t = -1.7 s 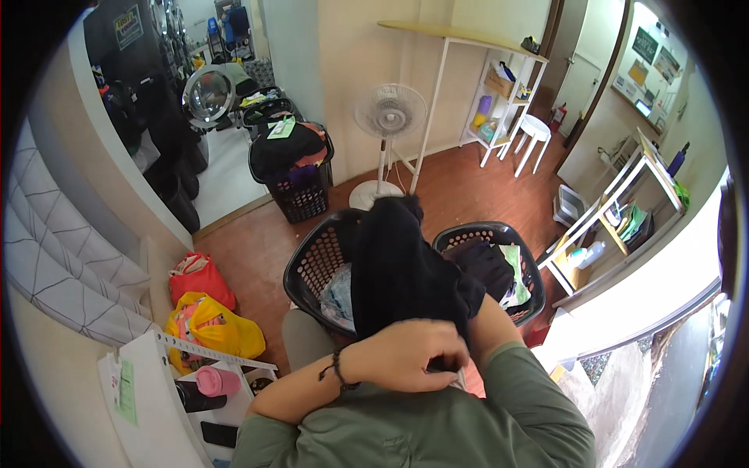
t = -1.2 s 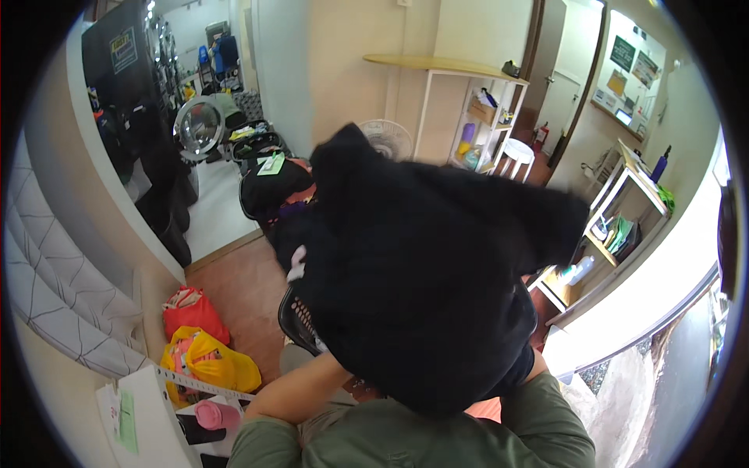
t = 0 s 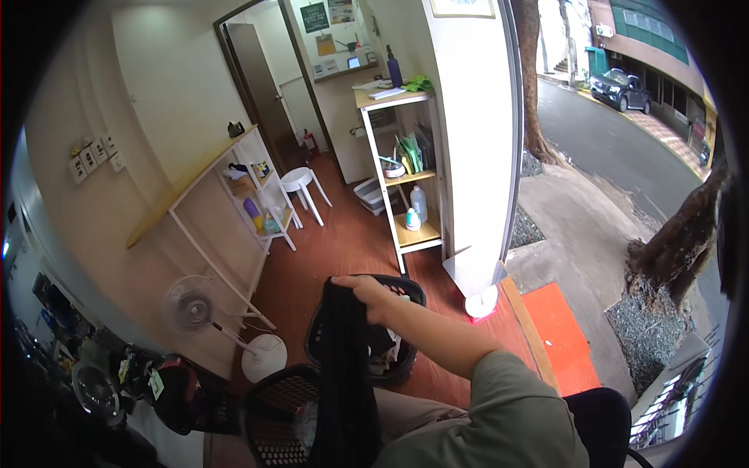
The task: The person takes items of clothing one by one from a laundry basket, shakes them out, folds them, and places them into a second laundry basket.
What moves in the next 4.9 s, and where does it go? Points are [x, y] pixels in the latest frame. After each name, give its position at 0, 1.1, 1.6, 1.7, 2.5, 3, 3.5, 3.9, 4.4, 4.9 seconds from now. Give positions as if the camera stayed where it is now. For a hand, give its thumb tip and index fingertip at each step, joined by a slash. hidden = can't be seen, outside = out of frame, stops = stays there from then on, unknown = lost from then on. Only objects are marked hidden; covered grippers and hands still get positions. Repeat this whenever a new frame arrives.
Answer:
black T-shirt: [345, 374] [353, 418] [160, 339] [124, 331] [262, 423] [285, 439] [340, 446] [337, 448] [244, 415] outside
left hand: [251, 464]/[232, 458] outside unknown
right hand: [329, 288]/[323, 296] [362, 404]/[362, 393] [236, 316]/[211, 306] [244, 342]/[224, 340] [238, 298]/[231, 294] [321, 369]/[317, 369] [389, 392]/[387, 381] [368, 371]/[364, 369] [215, 294]/[212, 281] [192, 275]/[190, 270]

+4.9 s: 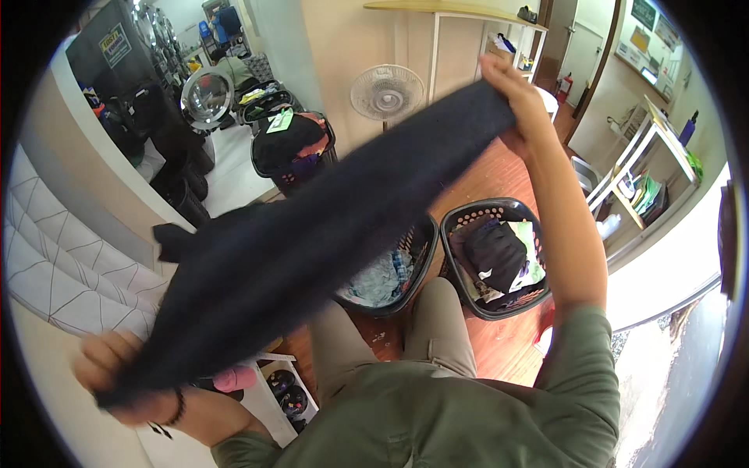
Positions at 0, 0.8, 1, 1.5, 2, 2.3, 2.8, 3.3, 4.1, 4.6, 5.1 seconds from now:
black T-shirt: [310, 240] [416, 281] [400, 283] [415, 308] [422, 320] [421, 329] [406, 326] [418, 313] [404, 305] [404, 320] [402, 316]
left hand: [110, 385]/[113, 366] [387, 326]/[389, 316] [328, 319]/[325, 309] [245, 298]/[237, 291] [313, 291]/[287, 269] [319, 301]/[305, 292] [283, 314]/[284, 316] [255, 262]/[254, 251] [280, 337]/[278, 320] [268, 359]/[268, 347] [349, 340]/[335, 312]
right hand: [486, 71]/[479, 66] [433, 320]/[432, 301] [443, 306]/[439, 291] [528, 298]/[520, 282] [496, 305]/[502, 297] [494, 331]/[489, 333] [497, 319]/[493, 319] [532, 267]/[533, 261] [505, 315]/[507, 307] [509, 333]/[509, 324] [459, 321]/[474, 305]

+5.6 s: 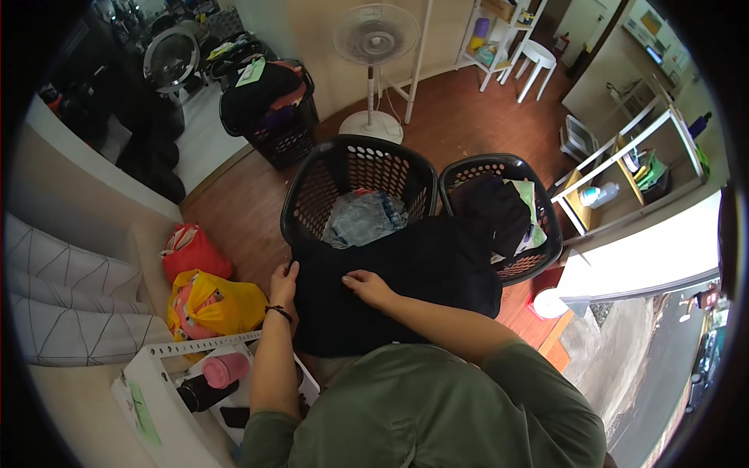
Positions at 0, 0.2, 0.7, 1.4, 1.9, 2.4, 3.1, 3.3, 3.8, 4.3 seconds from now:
black T-shirt: [392, 287] [396, 286] [387, 292] [389, 282] [388, 306] [383, 307] [378, 309] [394, 307] [407, 304] [380, 302]
left hand: [293, 263]/[294, 268] [281, 283]/[284, 279] [305, 236]/[296, 231] [266, 238]/[260, 229] [299, 319]/[291, 310] [293, 316]/[286, 308] [297, 293]/[286, 286] [300, 292]/[290, 290] [399, 293]/[393, 278] [417, 326]/[400, 287]
right hand: [346, 281]/[351, 276] [338, 291]/[331, 283] [441, 224]/[439, 210] [503, 231]/[503, 224] [449, 286]/[447, 275] [377, 317]/[373, 299] [458, 273]/[455, 282] [486, 277]/[481, 272] [480, 276]/[490, 253] [451, 284]/[458, 274]

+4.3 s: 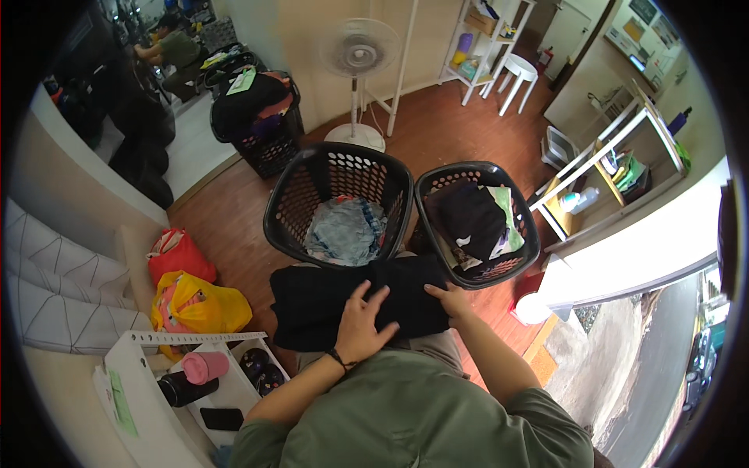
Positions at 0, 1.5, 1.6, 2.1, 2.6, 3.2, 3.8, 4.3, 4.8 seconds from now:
black T-shirt: [357, 302] [504, 172] [508, 198] [500, 213] stops
blue plaid boxer shorts: [346, 230] [346, 230] [346, 230] [346, 230] [347, 232] [346, 247] [347, 251] [362, 258] [363, 319]
left hand: [393, 323]/[375, 284] [317, 282]/[314, 269] [320, 283]/[318, 271] [323, 285]/[323, 277] [319, 278]/[319, 267] [302, 286]/[297, 277] [339, 256]/[333, 242] [334, 202]/[370, 210] [323, 254]/[337, 250]
right hand: [427, 283]/[435, 274] [531, 180]/[529, 173] [528, 202]/[533, 201] [461, 208]/[467, 199] [355, 246]/[357, 242] [352, 269]/[359, 271] [355, 252]/[357, 236] [371, 273]/[380, 235] [387, 278]/[357, 285]

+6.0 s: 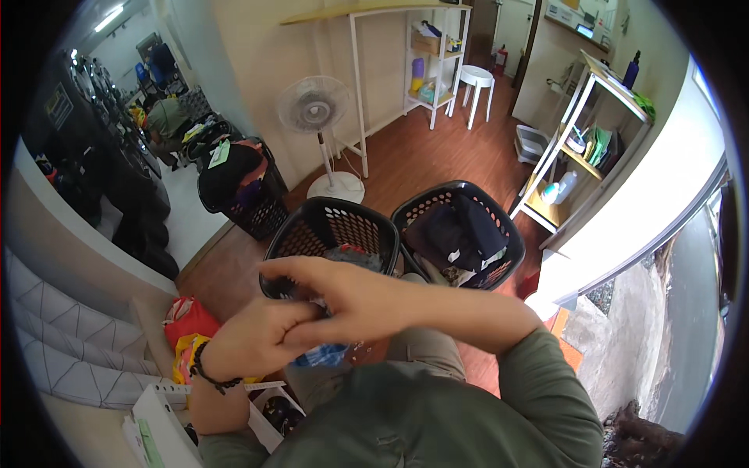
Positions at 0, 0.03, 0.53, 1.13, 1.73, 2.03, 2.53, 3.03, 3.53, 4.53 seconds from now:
blue plaid boxer shorts: [322, 351] [325, 349] [338, 271] [352, 275] [363, 287] [362, 299] [376, 255] [418, 316] [410, 291] [438, 237]
grey shorts: [353, 259] [353, 259] [353, 259] [353, 259] [353, 259] [353, 259] [353, 259] [353, 259] [353, 259] [332, 282]
left hand: [306, 316]/[300, 309] [313, 325]/[306, 316] [232, 270]/[216, 259] [268, 289]/[255, 284] [332, 273]/[316, 262] [348, 305]/[332, 273] [332, 274]/[328, 255] [381, 323]/[379, 303] [345, 339]/[344, 325] [306, 342]/[301, 334]
right hand: [297, 350]/[274, 297] [309, 340]/[293, 298] [428, 205]/[434, 189] [437, 235]/[442, 220] [386, 276]/[383, 249] [388, 304]/[394, 254] [421, 265]/[418, 242] [440, 321]/[442, 306] [424, 270]/[426, 267] [349, 318]/[346, 313]

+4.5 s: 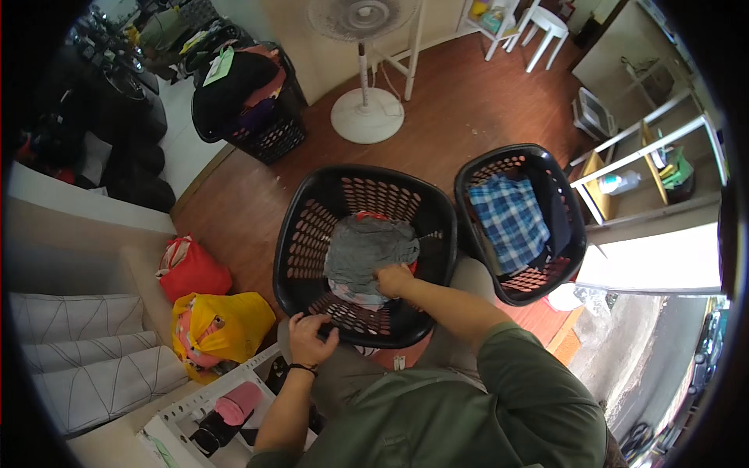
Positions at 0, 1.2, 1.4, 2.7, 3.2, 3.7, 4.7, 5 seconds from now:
grey shorts: [367, 250] [393, 322] [469, 316] [437, 422] [411, 353] hidden [484, 382] [560, 395]
left hand: [331, 330]/[325, 319] [339, 346]/[317, 314] [401, 338]/[398, 319] [207, 397]/[180, 382] [167, 299]/[154, 295] unknown
right hand: [379, 287]/[375, 277] [447, 304]/[419, 285] [502, 290]/[498, 281] [586, 268]/[586, 237] [602, 223]/[604, 213] unknown

